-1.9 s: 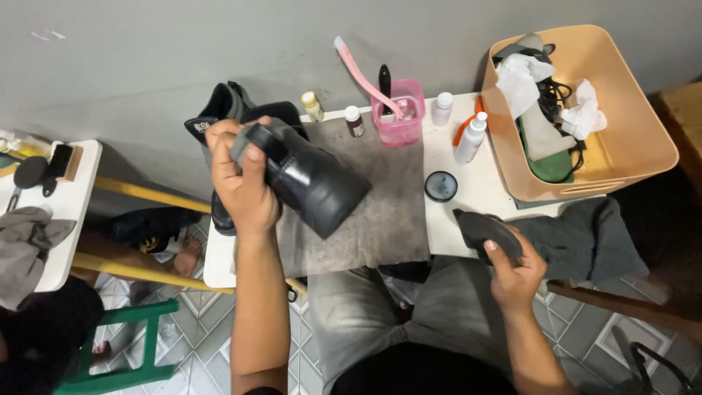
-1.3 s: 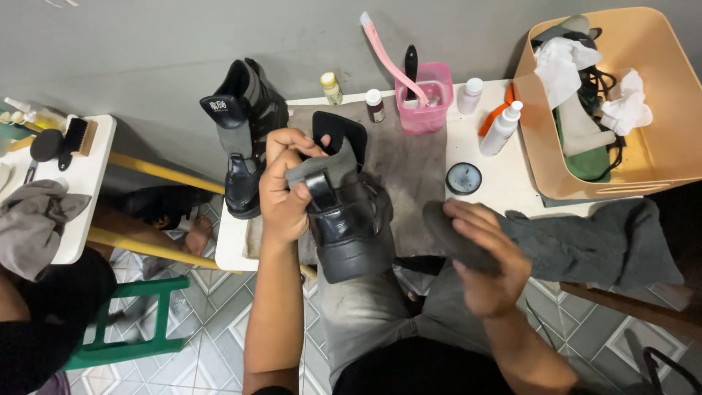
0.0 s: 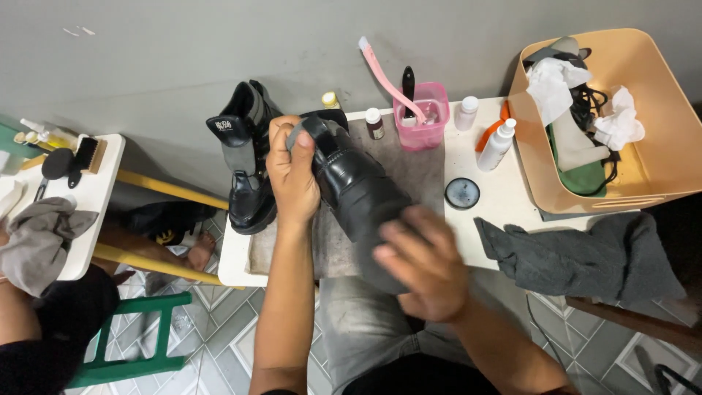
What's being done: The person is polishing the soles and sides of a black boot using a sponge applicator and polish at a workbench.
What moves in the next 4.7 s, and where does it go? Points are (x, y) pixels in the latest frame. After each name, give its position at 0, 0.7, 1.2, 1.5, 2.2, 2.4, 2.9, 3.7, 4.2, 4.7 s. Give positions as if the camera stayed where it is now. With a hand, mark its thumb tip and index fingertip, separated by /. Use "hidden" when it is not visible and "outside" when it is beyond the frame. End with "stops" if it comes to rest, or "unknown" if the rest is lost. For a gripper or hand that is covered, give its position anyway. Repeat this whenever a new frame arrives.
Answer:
black and grey boot: (353, 181) (351, 175) (351, 171) (349, 170) (347, 172) (345, 171) (341, 169) (348, 215) (315, 257) (314, 258)
round dark sponge applicator: (389, 250) (399, 248) (362, 303) (357, 293) (355, 279) (346, 302) (406, 206) (407, 223) (366, 286) (370, 277)
left hand: (304, 130)/(307, 156) (306, 127)/(313, 144) (305, 124)/(311, 142) (301, 122)/(310, 135) (298, 125)/(306, 141) (292, 125)/(300, 145) (292, 122)/(301, 149) (310, 180)/(305, 196) (269, 274)/(265, 266) (271, 270)/(272, 263)
right hand: (396, 294)/(373, 251) (412, 303)/(387, 249) (385, 318)/(346, 321) (375, 311)/(339, 305) (372, 301)/(335, 290) (369, 344)/(326, 311) (410, 233)/(395, 201) (407, 235)/(398, 215) (379, 312)/(351, 295) (393, 307)/(361, 273)

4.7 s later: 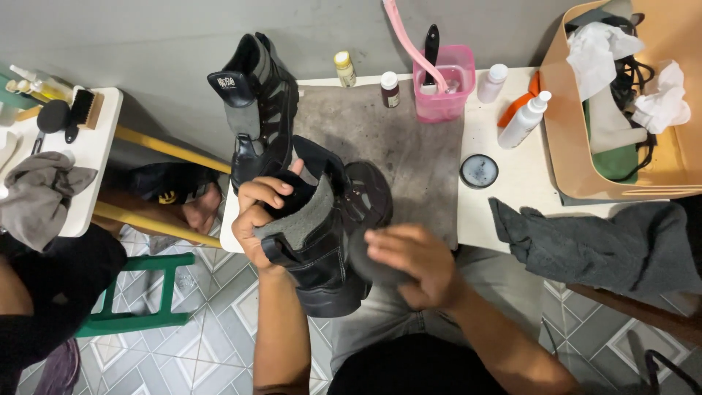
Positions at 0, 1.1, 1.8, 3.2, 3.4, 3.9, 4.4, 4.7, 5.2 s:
black and grey boot: (320, 234) (319, 237) (311, 236) (323, 223) (338, 218) (352, 217) (343, 215) (317, 219) (317, 212)
round dark sponge applicator: (378, 256) (398, 212) (399, 244) (398, 198) (408, 223) (443, 191) (476, 266) (407, 174) (380, 253)
left hand: (274, 244)/(276, 235) (264, 267)/(272, 241) (250, 266)/(261, 243) (264, 225)/(265, 225) (286, 208)/(283, 220) (309, 208)/(303, 223) (284, 208)/(289, 219) (245, 219)/(260, 229) (252, 208)/(263, 209)
right hand: (401, 289)/(369, 252) (400, 220)/(390, 194) (396, 247)/(382, 228) (398, 212)/(390, 185) (406, 236)/(399, 201) (448, 232)/(453, 202) (455, 257)/(442, 226) (405, 183)/(402, 160) (394, 279)/(368, 253)

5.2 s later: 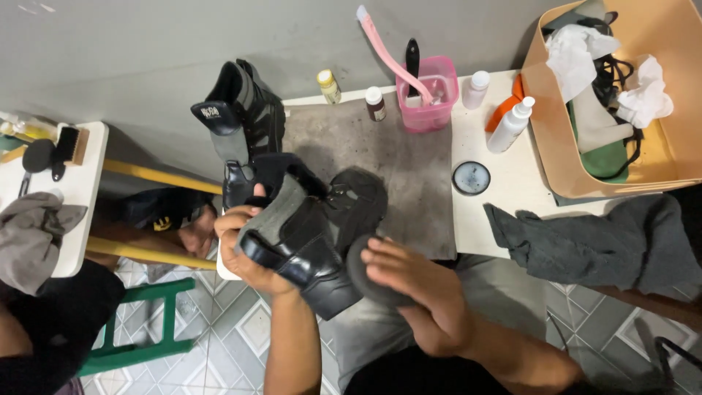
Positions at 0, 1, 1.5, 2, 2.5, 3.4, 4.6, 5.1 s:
black and grey boot: (313, 234) (306, 172) (319, 151) (321, 156) (331, 159) (323, 152) (323, 180) (323, 175)
round dark sponge applicator: (380, 271) (476, 187) (477, 188) (489, 181) (381, 155) (384, 232) (354, 176) (354, 173)
left hand: (246, 236)/(258, 235) (234, 148)/(254, 174) (253, 95)/(265, 109) (278, 137)/(268, 142) (288, 156)/(290, 149) (273, 140)/(273, 128) (301, 200)/(316, 186) (308, 212)/(308, 187)
right hand: (396, 297)/(368, 272) (473, 203)/(457, 183) (471, 204)/(456, 182) (491, 194)/(483, 168) (392, 178)/(356, 162) (396, 245)/(363, 234) (362, 199)/(329, 184) (365, 214)/(344, 168)

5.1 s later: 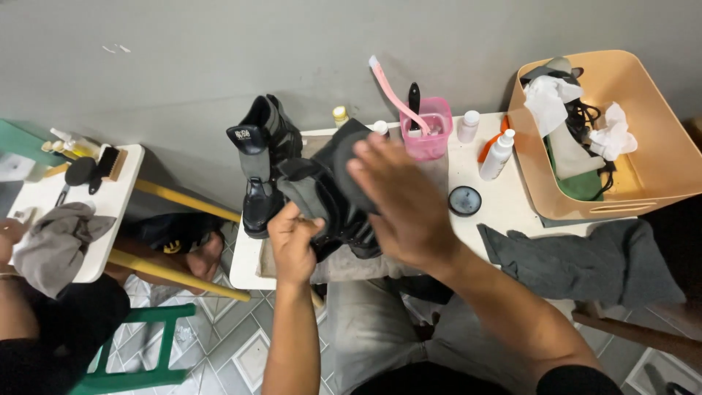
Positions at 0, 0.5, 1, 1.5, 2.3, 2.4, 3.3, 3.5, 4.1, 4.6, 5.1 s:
black and grey boot: (332, 189) (327, 182) (325, 174) (322, 172) (310, 178) (306, 178) (309, 174) (311, 172) (333, 195) (344, 193) (351, 189)
round dark sponge applicator: (360, 170) (357, 219) (348, 232) (347, 225) (361, 261) (361, 225) (468, 212) stops
left hand: (318, 220)/(319, 198) (300, 229)/(305, 188) (312, 226)/(304, 188) (310, 224)/(299, 181) (299, 223)/(277, 176) (300, 223)/(278, 178) (303, 201)/(273, 156) (307, 184)/(279, 140) (320, 180)/(308, 140) (328, 161)/(316, 137) (350, 180)/(338, 158)
right hand: (368, 204)/(352, 165) (368, 240)/(354, 208) (364, 241)/(335, 236) (354, 245)/(328, 239) (366, 268)/(343, 267) (373, 233)/(347, 228) (472, 227)/(458, 204) stops

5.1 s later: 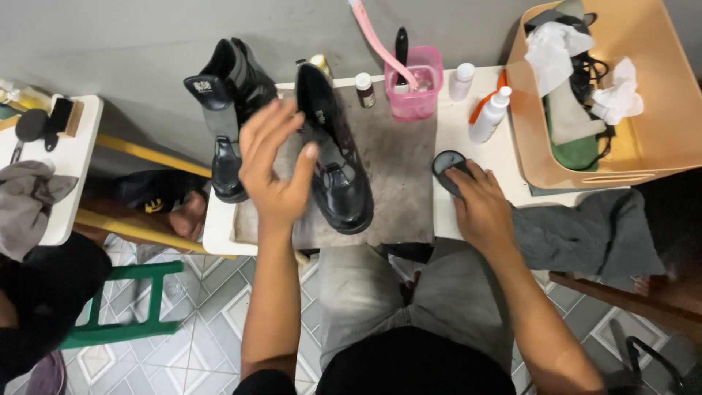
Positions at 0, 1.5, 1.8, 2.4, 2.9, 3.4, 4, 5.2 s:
round dark sponge applicator: (458, 179) (350, 181) (351, 192) (291, 188) (318, 194) (330, 188) (335, 192) (340, 182)
left hand: (317, 143)/(303, 116) (351, 235)/(316, 188) (349, 234)/(313, 187) (300, 198)/(291, 200) (321, 214)/(325, 192) (326, 212)/(339, 190) (327, 220)/(334, 189) (334, 203)/(343, 178)
right hand: (456, 191)/(446, 171) (353, 192)/(332, 191) (358, 207)/(335, 206) (404, 211)/(403, 182) (367, 233)/(367, 186) stops

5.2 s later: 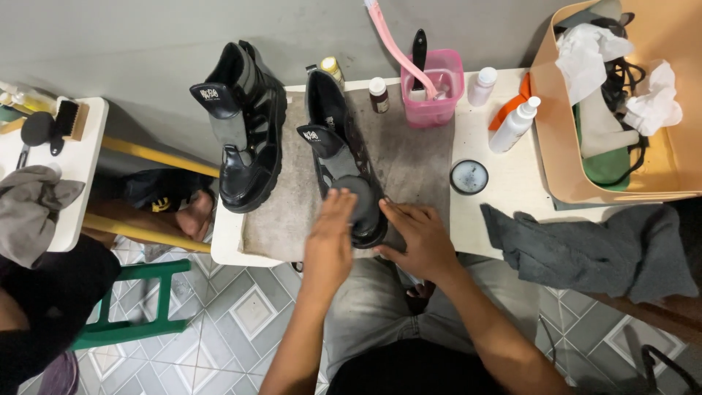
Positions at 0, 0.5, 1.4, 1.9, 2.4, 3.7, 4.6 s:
round dark sponge applicator: (352, 199) (295, 197) (383, 257) (412, 244) (377, 253) (342, 204) (343, 176)
left hand: (346, 221)/(355, 195) (295, 217)/(291, 189) (375, 283)/(378, 253) (387, 271)/(368, 229) (353, 252)/(302, 207) (353, 252)/(330, 213) (353, 253)/(332, 211)
right hand: (377, 245)/(380, 199) (378, 247)/(382, 200) (389, 248)/(382, 205) (412, 246)/(412, 217) (377, 269)/(373, 237) (348, 217)/(327, 208) (341, 197)/(321, 191)

